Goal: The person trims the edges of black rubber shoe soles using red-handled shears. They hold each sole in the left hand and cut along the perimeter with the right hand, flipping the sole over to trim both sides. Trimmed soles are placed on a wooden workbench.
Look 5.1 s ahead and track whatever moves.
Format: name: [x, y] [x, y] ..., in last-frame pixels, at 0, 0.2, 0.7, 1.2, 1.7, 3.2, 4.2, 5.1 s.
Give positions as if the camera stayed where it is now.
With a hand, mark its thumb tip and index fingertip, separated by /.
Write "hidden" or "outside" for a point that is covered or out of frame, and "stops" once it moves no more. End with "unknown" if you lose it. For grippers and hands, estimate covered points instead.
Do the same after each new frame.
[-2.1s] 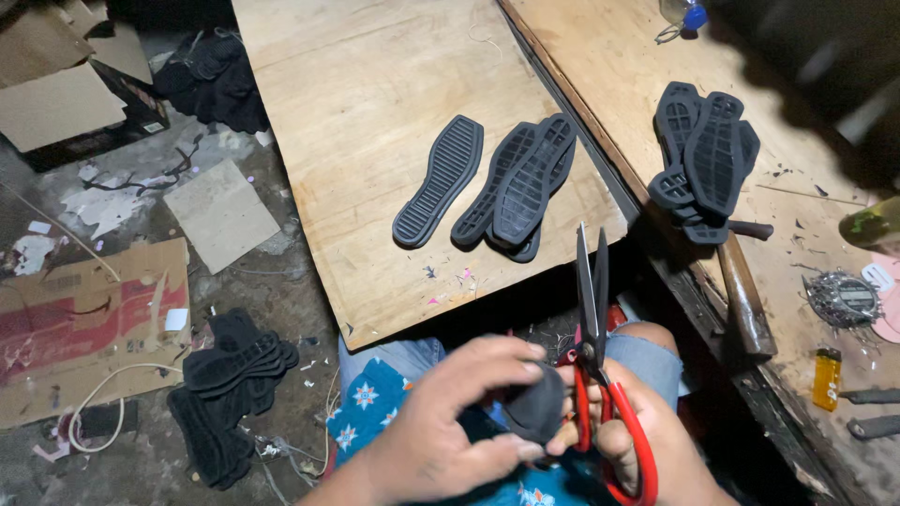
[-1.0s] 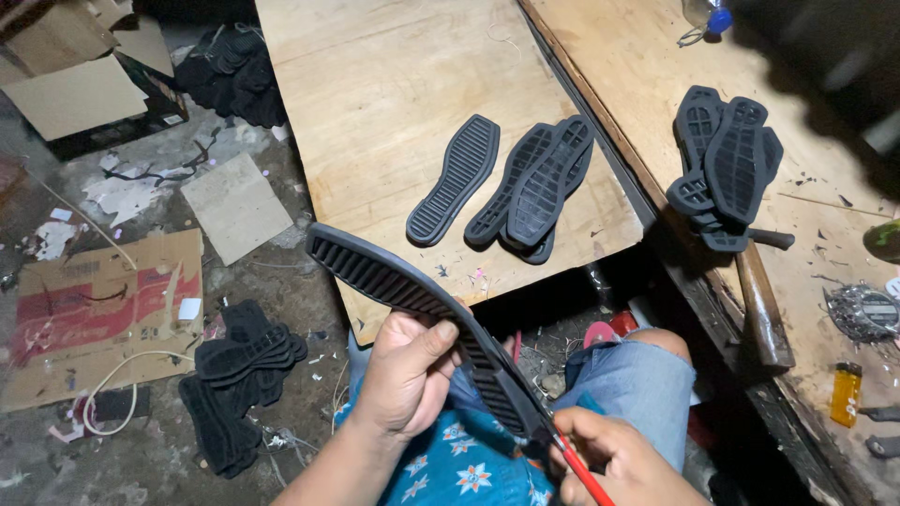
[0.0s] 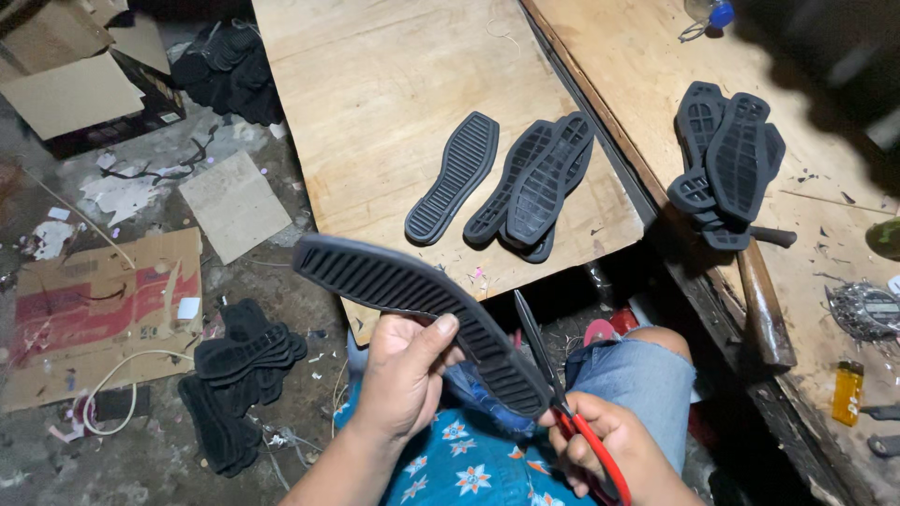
black rubber shoe sole: [433, 302] [468, 323] [423, 291] [432, 294] [452, 328] [467, 349] [475, 367] [486, 374]
red-handled shears: [560, 398] [558, 396] [543, 411] [544, 412] [563, 391] [559, 394] stops
left hand: [454, 316]/[462, 297] [465, 336]/[447, 274] [464, 334]/[455, 289] [466, 336]/[457, 292] [452, 342]/[455, 311] [432, 334]/[436, 291] [446, 356]/[457, 335] [472, 378]/[473, 343]
right hand: [572, 442]/[546, 427] [575, 447]/[532, 411] [561, 467]/[530, 439] [553, 463]/[541, 432] [572, 441]/[539, 406] [551, 454]/[562, 387] [562, 457]/[585, 400] [558, 456]/[586, 396]

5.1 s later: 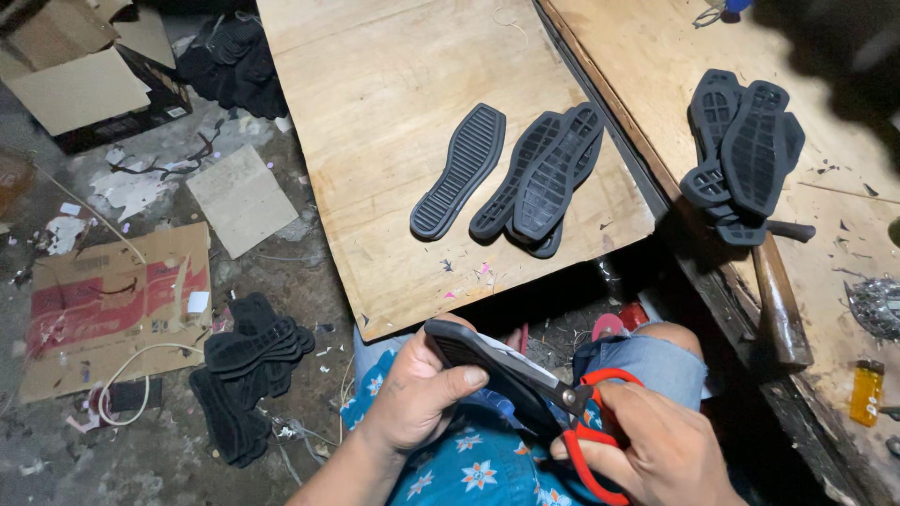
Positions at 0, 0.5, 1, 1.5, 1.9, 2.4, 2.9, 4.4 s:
black rubber shoe sole: [492, 372] [490, 370] [482, 365] [478, 371] [493, 387] [479, 370] [506, 385] [415, 317]
red-handled shears: [571, 398] [574, 403] [595, 402] [601, 411] [597, 410] [609, 397] [568, 402] [574, 396]
left hand: [478, 377]/[479, 341] [483, 379]/[484, 348] [472, 378]/[478, 354] [471, 382]/[479, 361] [483, 394]/[494, 374] [476, 379]/[482, 358] [473, 376]/[471, 345] [458, 353]/[478, 321]
right hand: [565, 454]/[594, 395] [574, 458]/[592, 405] [605, 462]/[619, 395] [621, 477]/[628, 416] [608, 468]/[623, 400] [609, 463]/[620, 406] [560, 465]/[582, 399] [553, 454]/[579, 396]

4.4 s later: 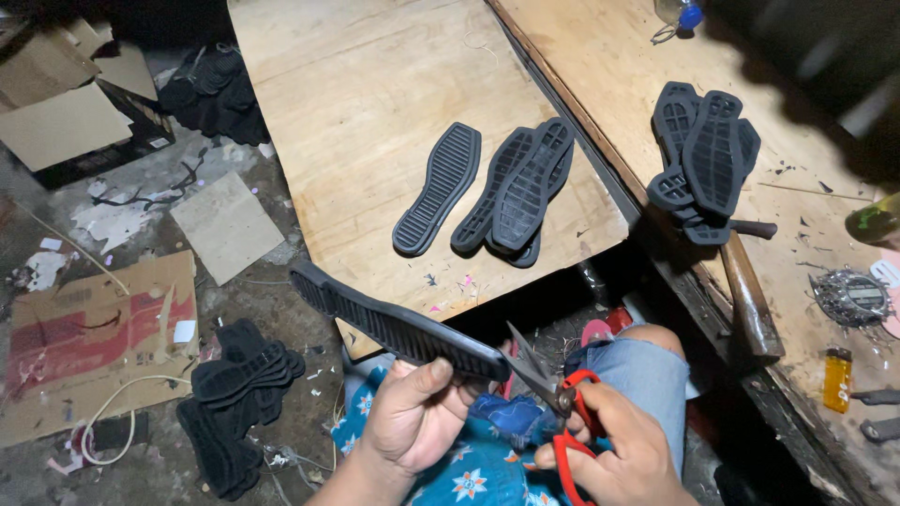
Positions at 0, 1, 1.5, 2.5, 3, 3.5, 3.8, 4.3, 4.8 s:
black rubber shoe sole: [398, 330] [369, 322] [381, 324] [403, 334] [382, 322] [381, 324] [387, 329] [394, 332] [376, 321]
left hand: [442, 364]/[461, 332] [426, 362]/[431, 301] [428, 364]/[435, 306] [446, 385]/[467, 347] [414, 344]/[410, 317] [413, 347]/[407, 320] [424, 356]/[425, 331] [434, 363]/[437, 341] [406, 351]/[400, 322]
right hand: [543, 460]/[565, 400] [560, 467]/[583, 413] [565, 477]/[584, 417] [557, 476]/[571, 410] [563, 468]/[579, 411] [564, 471]/[585, 415] [562, 466]/[581, 405] [564, 461]/[581, 408] [574, 457]/[584, 406]

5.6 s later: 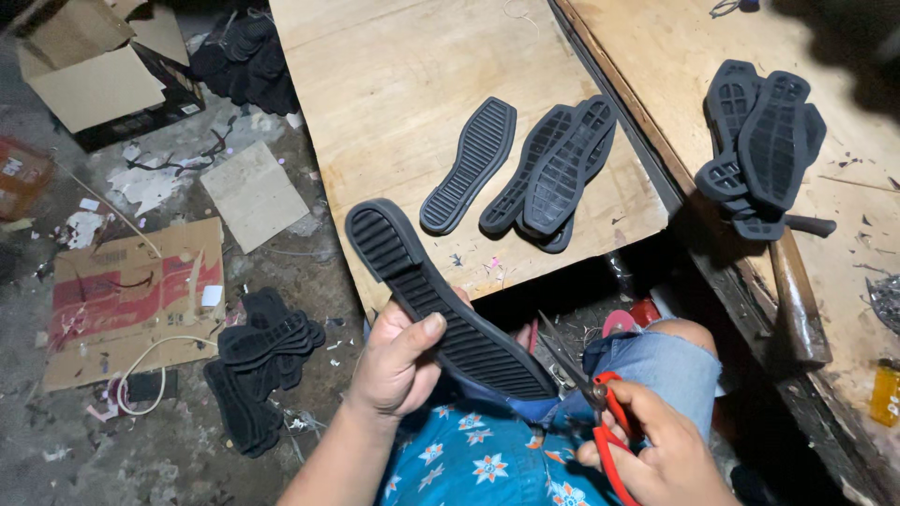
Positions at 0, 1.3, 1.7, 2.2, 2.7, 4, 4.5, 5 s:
black rubber shoe sole: [439, 309] [423, 363] [456, 393] [485, 397] [475, 361] [430, 347] [441, 328] [448, 337]
red-handled shears: [592, 394] [584, 395] [587, 393] [660, 319] [602, 369] [610, 378] [593, 380] [591, 390]
left hand: [437, 321]/[451, 300] [387, 314]/[511, 319] [435, 347]/[545, 381] [467, 341]/[499, 317] [520, 396]/[516, 319] [472, 383]/[456, 294] [486, 368]/[458, 277] [481, 383]/[491, 308]
right hand: [583, 453]/[599, 391] [573, 431]/[573, 393] [573, 423]/[572, 388] [617, 360]/[614, 325] [582, 425]/[600, 363] [605, 439]/[627, 377] [585, 436]/[617, 375] [599, 445]/[624, 392]

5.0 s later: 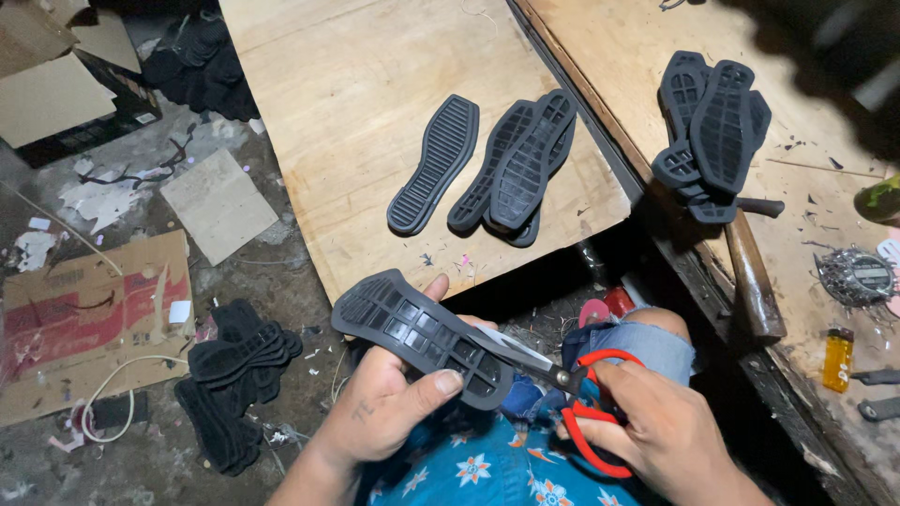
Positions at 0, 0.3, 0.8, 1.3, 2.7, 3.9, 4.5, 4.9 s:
black rubber shoe sole: [419, 337] [425, 336] [468, 340] [485, 356] [464, 395] [462, 406] [471, 364] [486, 381]
red-handled shears: [565, 379] [568, 375] [568, 357] [563, 368] [592, 368] [582, 376] [586, 358] [573, 366]
left hand: [454, 381]/[461, 305] [473, 400]/[462, 303] [470, 347]/[477, 299] [426, 311]/[430, 259] [473, 362]/[490, 338] [474, 380]/[490, 349] [447, 341]/[464, 299] [452, 347]/[469, 304]
right hand: [575, 433]/[596, 378] [573, 428]/[590, 381] [545, 408]/[546, 371] [545, 416]/[541, 374] [620, 420]/[637, 353] [611, 423]/[628, 360] [599, 410]/[623, 346] [585, 412]/[612, 350]

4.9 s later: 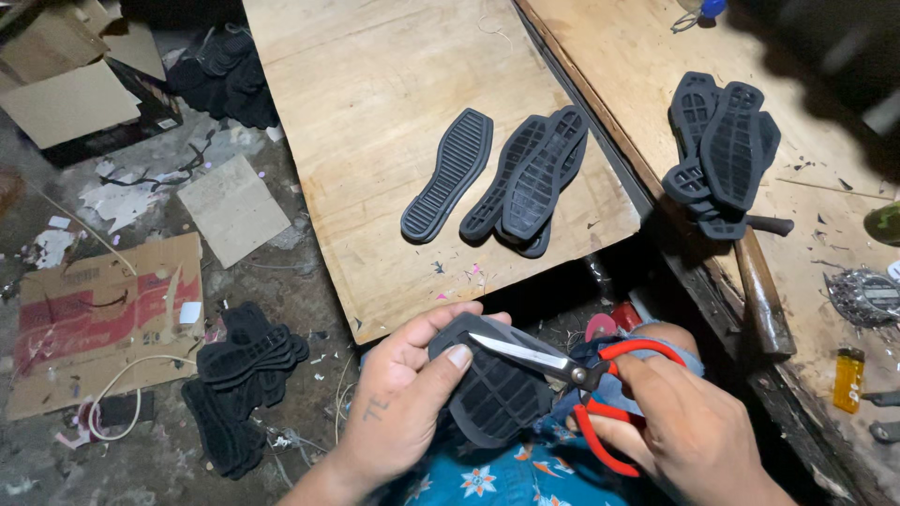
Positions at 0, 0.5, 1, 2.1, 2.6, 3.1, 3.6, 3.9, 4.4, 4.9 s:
black rubber shoe sole: [495, 387] [494, 388] [496, 391] [437, 362] [405, 363] [400, 345] [409, 345] [406, 346] [480, 359] [462, 336]
red-handled shears: [581, 375] [580, 377] [579, 375] [568, 362] [565, 370] [570, 375] [569, 376] [568, 377] [578, 364] [557, 372]
left hand: [463, 351]/[480, 310] [465, 354]/[481, 313] [469, 360]/[487, 319] [467, 378]/[448, 303] [444, 371]/[409, 298] [432, 360]/[415, 289] [441, 371]/[432, 298] [442, 371]/[430, 299] [505, 392]/[497, 315] [377, 294]/[461, 271]
right hand: [592, 422]/[621, 361] [593, 425]/[616, 365] [594, 426]/[617, 370] [549, 413]/[558, 355] [561, 420]/[596, 367] [578, 424]/[599, 375] [580, 423]/[603, 369] [581, 426]/[602, 373] [550, 418]/[553, 372] [534, 423]/[537, 387]

